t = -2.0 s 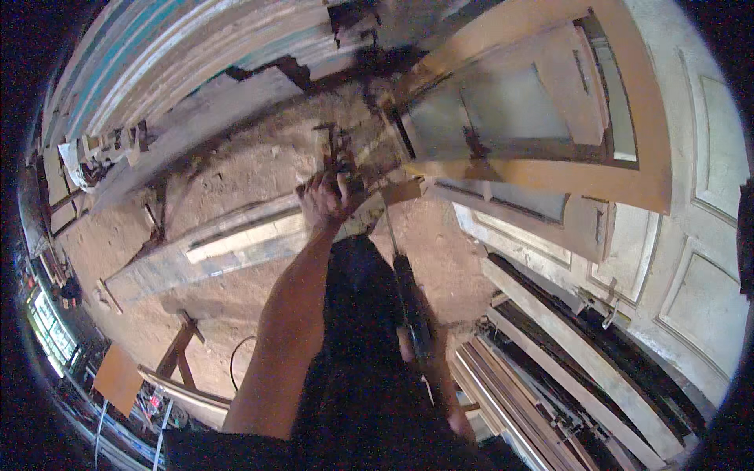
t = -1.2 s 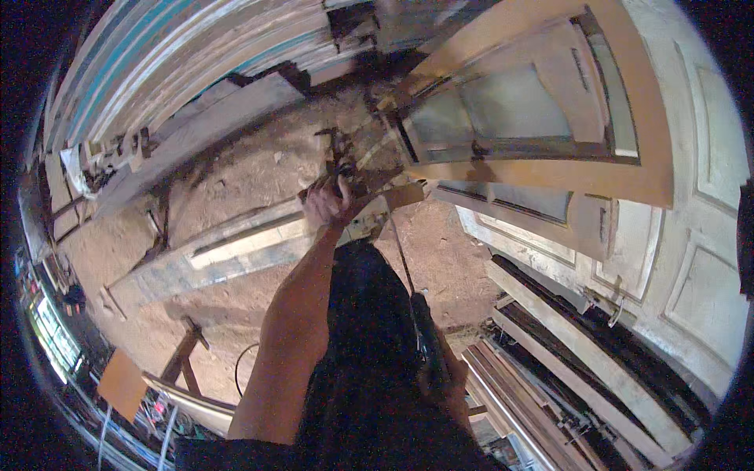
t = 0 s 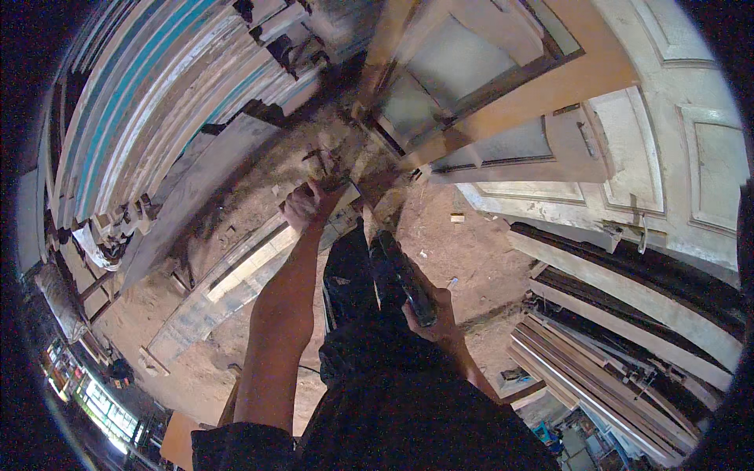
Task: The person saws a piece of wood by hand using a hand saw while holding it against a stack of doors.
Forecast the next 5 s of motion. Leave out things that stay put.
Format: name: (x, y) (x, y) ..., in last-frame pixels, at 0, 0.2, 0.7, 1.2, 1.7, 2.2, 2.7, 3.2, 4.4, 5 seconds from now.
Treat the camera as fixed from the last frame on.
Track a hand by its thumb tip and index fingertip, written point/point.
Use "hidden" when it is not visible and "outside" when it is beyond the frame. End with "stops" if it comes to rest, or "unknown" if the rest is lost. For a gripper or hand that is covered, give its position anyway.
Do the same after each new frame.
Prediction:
hand saw with black handle: (383, 239) (378, 237) (403, 233) (445, 236) (453, 273) (470, 295) (485, 291) (475, 286) (499, 304) (543, 392)
small pale wood block: (457, 218) (457, 218) (457, 218) (457, 218) (457, 218) (457, 218) (457, 218) (457, 218) (481, 272) (559, 367)
left hand: (326, 185)/(306, 184) (327, 183)/(309, 180) (320, 181)/(305, 179) (341, 189)/(337, 176) (348, 182)/(346, 182) (384, 199)/(394, 182) (416, 255)/(414, 248) (428, 216)/(430, 207) (471, 279)/(475, 262) (557, 369)/(551, 361)
right hand: (408, 300)/(414, 262) (403, 302)/(408, 261) (412, 298)/(424, 255) (447, 303)/(459, 265) (435, 318)/(458, 283) (447, 331)/(468, 312) (466, 311)/(477, 301) (468, 309)/(474, 302) (496, 305)/(503, 302) (543, 386)/(541, 389)

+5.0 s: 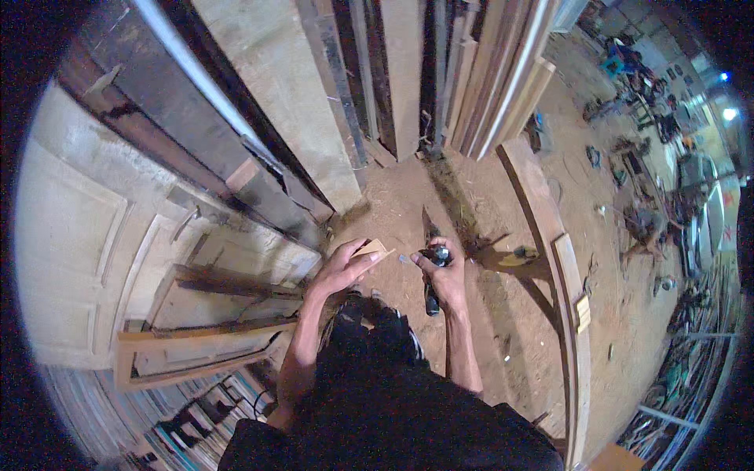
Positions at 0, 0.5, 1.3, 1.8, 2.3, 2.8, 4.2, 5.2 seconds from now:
hand saw with black handle: (432, 245) (439, 265) (441, 277) (465, 317) (487, 392) (507, 403) (550, 364) (545, 362)
small pale wood block: (372, 250) (388, 267) (389, 273) (395, 266) (456, 313) (521, 340) (572, 286) (574, 292)
left hand: (374, 254)/(375, 253) (394, 277)/(395, 255) (396, 282)/(399, 265) (393, 267)/(393, 255) (451, 309)/(454, 300) (512, 338)/(525, 322) (558, 289)/(572, 283) (561, 293)/(573, 288)
right hand: (414, 256)/(427, 250) (418, 282)/(433, 281) (412, 290)/(427, 290) (448, 328)/(457, 328) (481, 387)/(485, 392) (508, 402)/(510, 403) (551, 368)/(552, 370) (545, 367)/(547, 369)

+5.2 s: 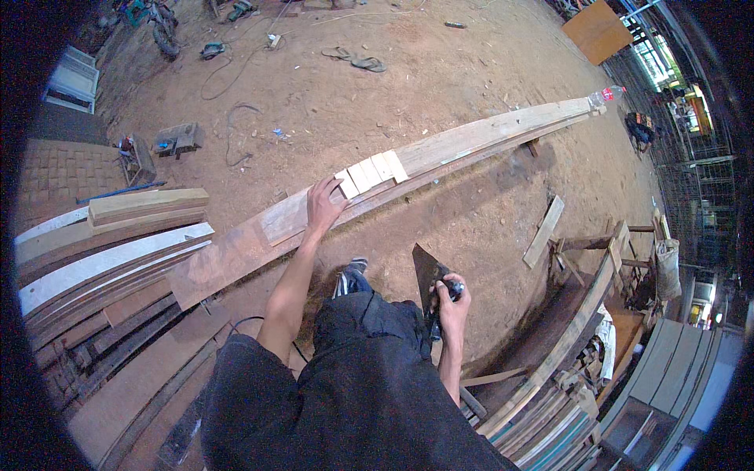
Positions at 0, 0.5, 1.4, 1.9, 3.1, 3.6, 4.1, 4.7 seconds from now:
hand saw with black handle: (432, 281) (431, 284) (428, 285) (435, 297) (435, 445) (456, 449) (475, 455) (466, 458)
left hand: (346, 202)/(340, 181) (347, 202)/(340, 181) (349, 201)/(338, 179) (352, 209)/(340, 192) (456, 421)/(459, 416) (480, 411)/(483, 408) (495, 392)/(500, 397) (488, 409)/(490, 413)
right hand: (439, 282)/(444, 278) (437, 284)/(441, 279) (433, 285)/(439, 281) (438, 304)/(444, 300) (436, 443)/(438, 447) (457, 448)/(458, 451) (474, 455)/(474, 457) (467, 456)/(469, 460)

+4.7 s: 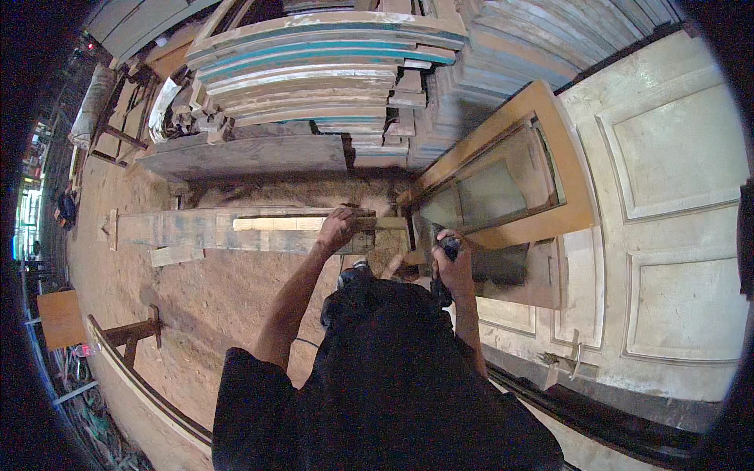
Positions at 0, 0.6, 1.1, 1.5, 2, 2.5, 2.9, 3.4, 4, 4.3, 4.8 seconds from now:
hand saw with black handle: (441, 250) (441, 256) (432, 249) (428, 211) (390, 217) (386, 218) (383, 219) (383, 221) (382, 217) (389, 196) (386, 197)
left hand: (359, 229)/(363, 217) (363, 229)/(368, 222) (369, 214)/(361, 202) (379, 222)/(368, 213) (366, 223)/(355, 214) (369, 225)/(360, 215) (368, 225)/(360, 215) (369, 221)/(360, 215) stops
right hand: (437, 249)/(440, 240) (438, 255)/(442, 247) (430, 249)/(435, 240) (423, 248)/(445, 217) (389, 263)/(407, 235) (384, 260)/(405, 234) (382, 265)/(400, 238) (383, 269)/(399, 237) (382, 262)/(402, 234) (390, 238)/(409, 212) (385, 229)/(406, 213)

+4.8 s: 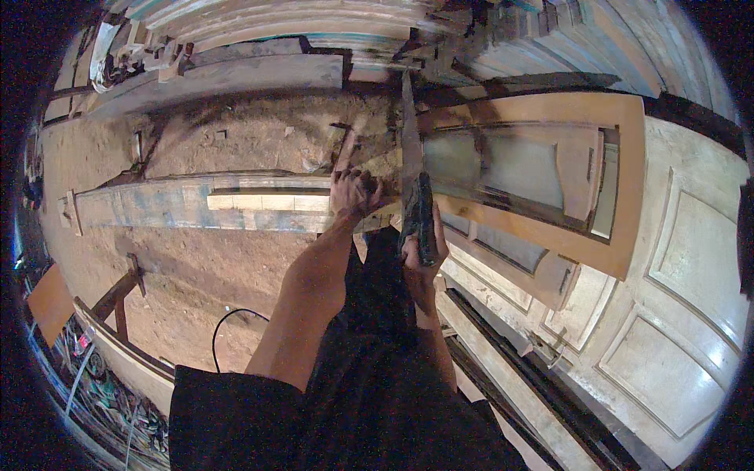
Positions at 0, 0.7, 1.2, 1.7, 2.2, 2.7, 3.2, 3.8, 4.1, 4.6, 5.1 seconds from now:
right hand: (413, 233)/(437, 206) (415, 226)/(433, 198) (413, 230)/(435, 203) (414, 216)/(435, 187) (416, 220)/(436, 189) (414, 216)/(434, 189) (417, 228)/(439, 196) (417, 221)/(438, 193) (417, 221)/(438, 192) (418, 215)/(439, 185) (420, 233)/(440, 202)

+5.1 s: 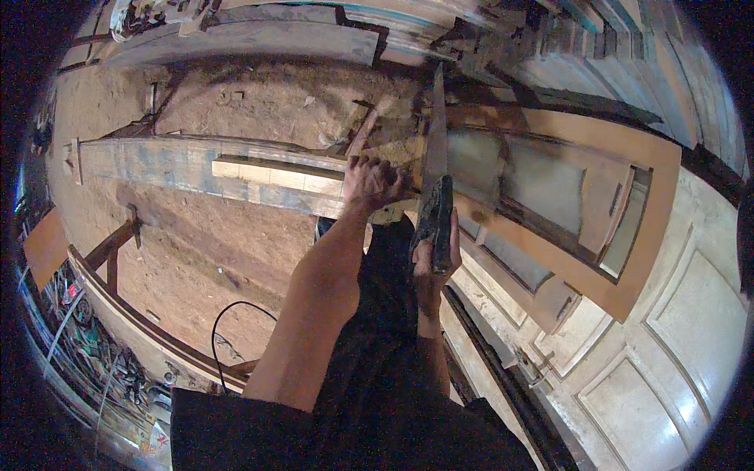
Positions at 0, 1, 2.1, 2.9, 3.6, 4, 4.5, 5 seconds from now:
hand saw with black handle: (437, 183) (434, 191) (431, 203) (434, 209) (435, 211) (433, 206) (431, 215) (433, 218)
right hand: (430, 236)/(457, 208) (427, 248)/(450, 211) (425, 271)/(451, 232) (425, 273)/(455, 235) (424, 272)/(455, 238) (419, 267)/(453, 234) (419, 278)/(454, 242) (415, 278)/(453, 246)

